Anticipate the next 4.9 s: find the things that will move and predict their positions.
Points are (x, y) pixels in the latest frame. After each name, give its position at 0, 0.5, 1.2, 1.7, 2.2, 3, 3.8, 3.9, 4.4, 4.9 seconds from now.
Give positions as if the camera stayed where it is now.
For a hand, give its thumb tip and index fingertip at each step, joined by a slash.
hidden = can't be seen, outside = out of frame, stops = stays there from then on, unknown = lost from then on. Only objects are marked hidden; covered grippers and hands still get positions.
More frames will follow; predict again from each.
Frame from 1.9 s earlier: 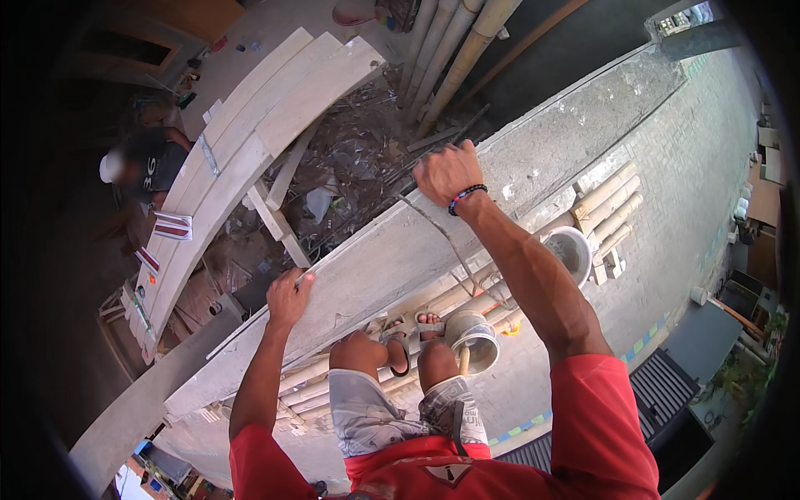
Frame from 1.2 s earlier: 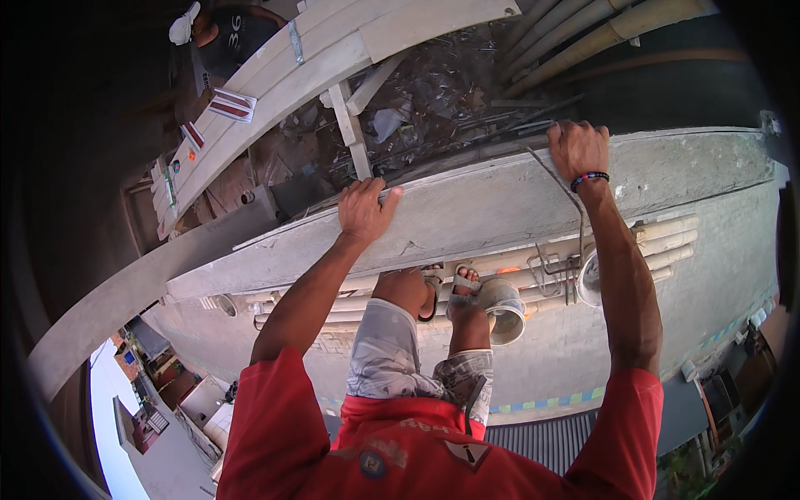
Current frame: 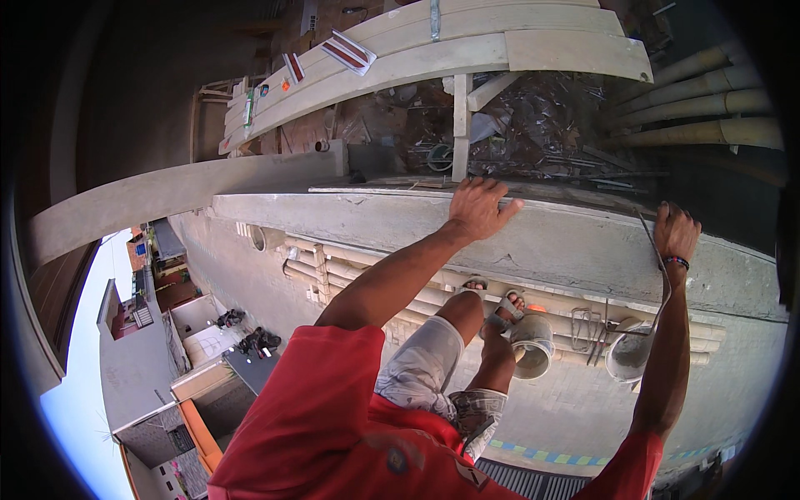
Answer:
bent steel rebar clamp: hidden hidden hidden hidden (596, 326) (590, 322) (580, 296) (577, 293) (554, 342) (568, 194)
left hand: (519, 206)/(498, 198) (524, 205)/(504, 198) (520, 193)/(500, 175) (526, 184)/(510, 166) (539, 177)/(522, 159) (533, 167)/(518, 147) (535, 186)/(516, 167) (534, 184)/(515, 167) (539, 184)/(520, 161) (533, 186)/(521, 157)
right hand: (665, 204)/(666, 214) (671, 204)/(672, 213) (580, 370)/(575, 380) (600, 331)/(605, 326) (606, 329)/(607, 327) (595, 321)/(601, 311) (580, 308)/(585, 301) (575, 309)/(579, 303) (574, 360)/(584, 346) (593, 197)/(593, 180)

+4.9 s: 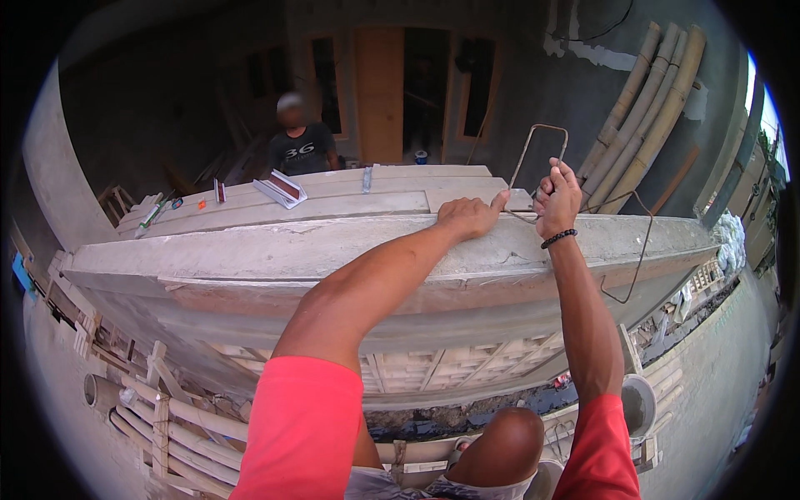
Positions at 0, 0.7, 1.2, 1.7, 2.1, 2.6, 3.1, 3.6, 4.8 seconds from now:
bent steel rebar clamp: (540, 169) (506, 172) (510, 173) (511, 174) (521, 182) (510, 177) (503, 174) (508, 188) (539, 180)
left hand: (508, 194)/(477, 215) (497, 211)/(483, 221) (494, 202)/(479, 215) (493, 211)/(481, 220) (487, 215)/(482, 218) (488, 216)/(486, 221) (491, 218)/(491, 219) stops
right hand: (555, 167)/(549, 159) (512, 194)/(497, 201) (520, 189)/(502, 197) (517, 187)/(502, 195) (532, 203)/(513, 209) (529, 194)/(517, 213) (528, 188)/(523, 212) (545, 194)/(544, 222) (490, 189)/(488, 192)

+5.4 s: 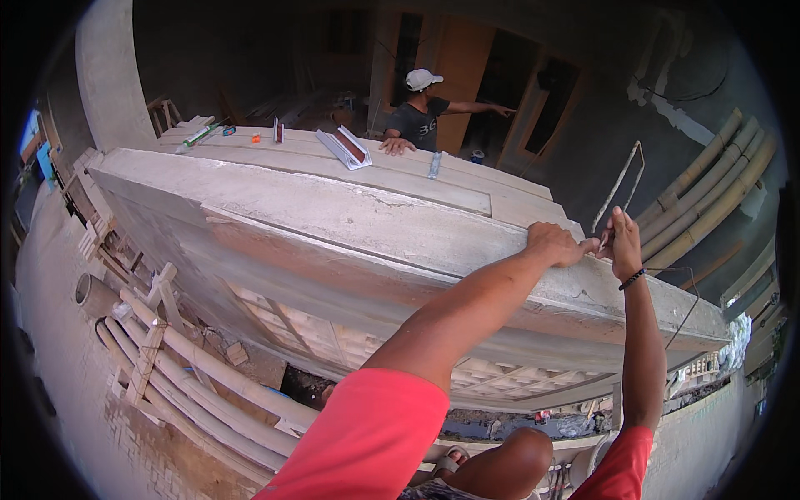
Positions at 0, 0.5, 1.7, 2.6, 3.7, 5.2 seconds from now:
bent steel rebar clamp: (621, 196) (588, 190) (558, 205) (556, 199) (562, 222) (564, 228)
left hand: (596, 244)/(561, 253) (574, 248)/(551, 246) (568, 244)/(550, 246) (389, 148)/(359, 167) (317, 194)/(291, 206) (327, 209)/(311, 210)
right hand: (616, 207)/(608, 224) (610, 206)/(600, 218) (569, 223)/(570, 223) (563, 220)/(563, 222) (569, 249)/(570, 243) (574, 253)/(572, 248)

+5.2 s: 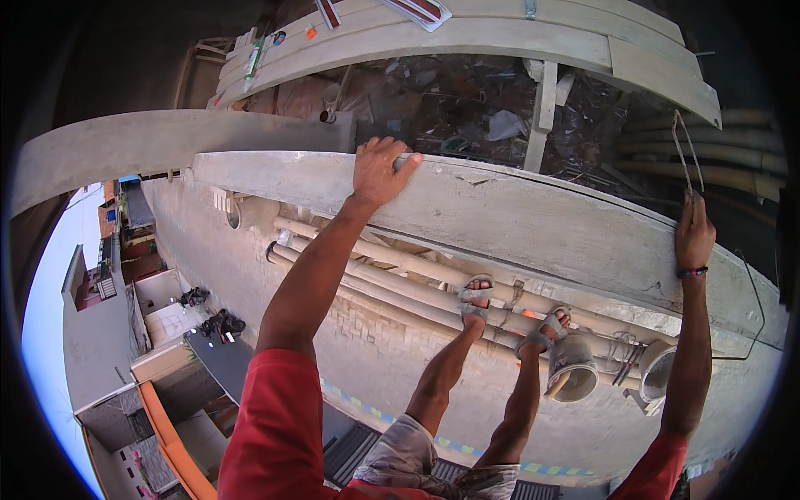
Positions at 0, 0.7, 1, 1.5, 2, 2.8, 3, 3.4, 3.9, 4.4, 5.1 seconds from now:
bent steel rebar clamp: (688, 157) (631, 89) (489, 97) (446, 114) (450, 124) (466, 157) (468, 163) (463, 140) (446, 142) (466, 189) (470, 225)
left hand: (419, 158)/(404, 155) (432, 164)/(417, 163) (424, 158)/(419, 163) (422, 159)/(421, 164) (422, 159)/(419, 163) (408, 156)/(412, 150) stops
right hand: (688, 199)/(690, 189) (655, 134)/(639, 133) (506, 126)/(494, 133) (447, 157)/(441, 164) (441, 172)/(436, 176) (445, 207)/(435, 210) (441, 210)/(431, 212) (442, 191)/(431, 195) (423, 192)/(418, 199) (427, 244)/(418, 248) (407, 283)/(406, 280)

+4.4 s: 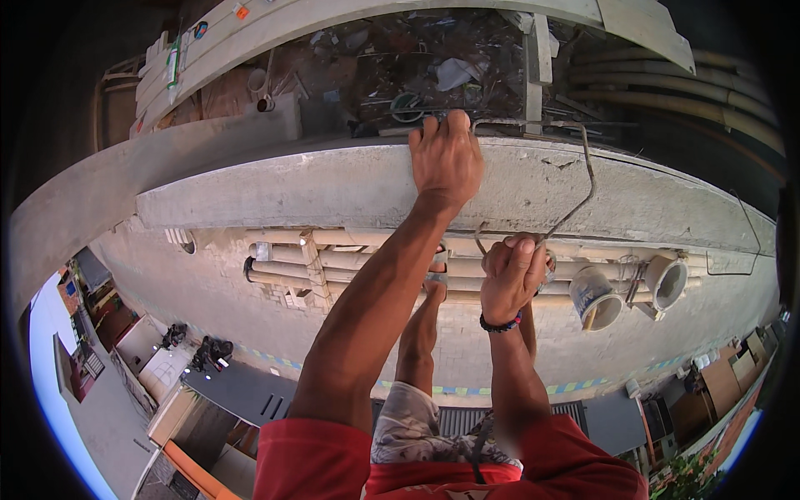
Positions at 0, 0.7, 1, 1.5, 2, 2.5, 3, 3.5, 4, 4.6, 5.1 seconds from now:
bent steel rebar clamp: (556, 175) (538, 203) (534, 205) (543, 203) (507, 207) (517, 204) (518, 214) (523, 222) (532, 220) (541, 209) (531, 207)
left hand: (465, 135)/(465, 126) (463, 133)/(465, 125) (464, 135)/(466, 127) (470, 129)/(461, 125) (462, 125)/(448, 123) (466, 129)/(452, 125) (466, 131)/(454, 130) (468, 135)/(459, 134) (472, 133)/(462, 140) (470, 134)/(465, 135) (461, 132)/(459, 129)
right hand: (528, 242)/(510, 246) (489, 281)/(476, 275) (486, 278)/(474, 270) (519, 285)/(504, 253) (489, 237)/(473, 218) (469, 227)/(457, 230) (466, 229)/(466, 248) (455, 252)/(456, 253) (462, 246)/(462, 235) (458, 245)/(455, 252) (456, 241)/(451, 251)

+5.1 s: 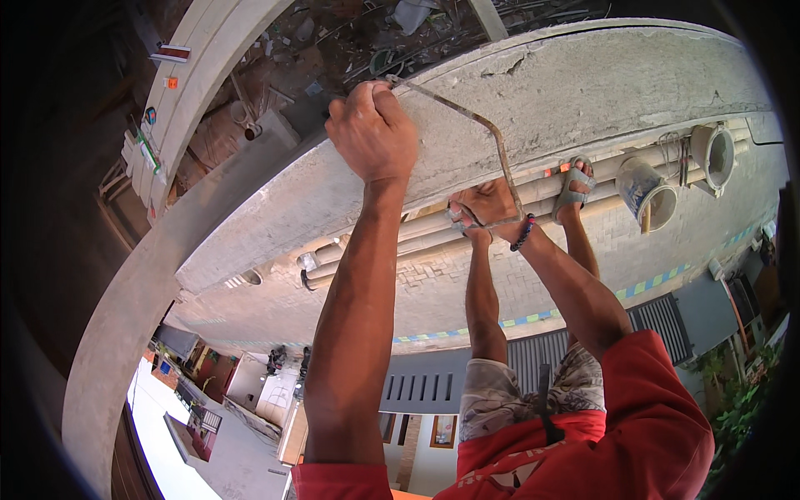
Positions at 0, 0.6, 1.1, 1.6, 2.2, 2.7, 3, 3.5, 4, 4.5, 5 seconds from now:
bent steel rebar clamp: (494, 137) (431, 169) (413, 186) (426, 169) stops
left hand: (383, 90)/(386, 86) (383, 92)/(385, 92) (387, 94)/(383, 90) (380, 94)/(385, 89) (386, 94)/(386, 88) (372, 109)/(362, 94) (377, 105)/(374, 89) (393, 116)/(396, 93) (402, 109)/(402, 92) (403, 109)/(398, 92) (397, 105)/(393, 85)
right hand: (452, 196)/(452, 206) (453, 194)/(461, 200) (454, 204)/(459, 202) (463, 200)/(471, 206) (450, 71)/(450, 55) (452, 73)/(459, 61) (443, 82)/(451, 66) (446, 81)/(456, 68) (454, 76)/(461, 63) stops

